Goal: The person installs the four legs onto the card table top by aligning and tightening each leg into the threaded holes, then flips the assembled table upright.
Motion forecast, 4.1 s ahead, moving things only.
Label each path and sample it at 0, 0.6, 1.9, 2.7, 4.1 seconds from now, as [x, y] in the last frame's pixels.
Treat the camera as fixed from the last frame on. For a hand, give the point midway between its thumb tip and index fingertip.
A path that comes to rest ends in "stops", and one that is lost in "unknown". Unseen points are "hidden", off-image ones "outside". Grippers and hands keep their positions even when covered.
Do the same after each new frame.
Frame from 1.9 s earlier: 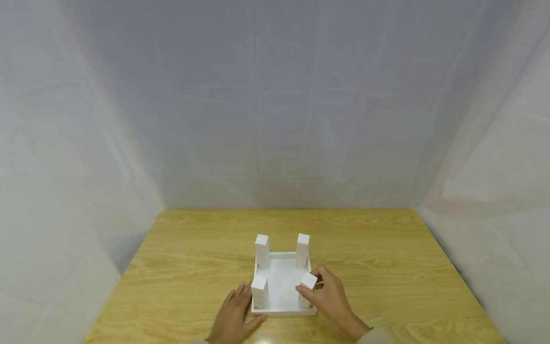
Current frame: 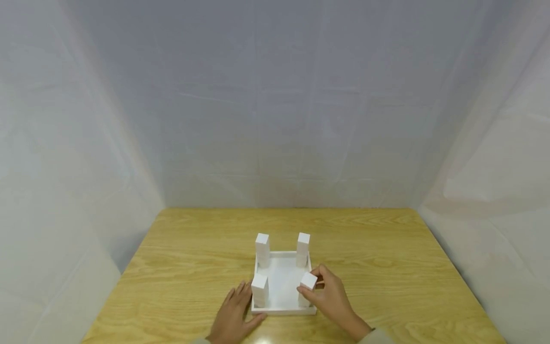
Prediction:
right hand: [296, 280] [296, 279] [296, 280] [300, 291] [303, 289]

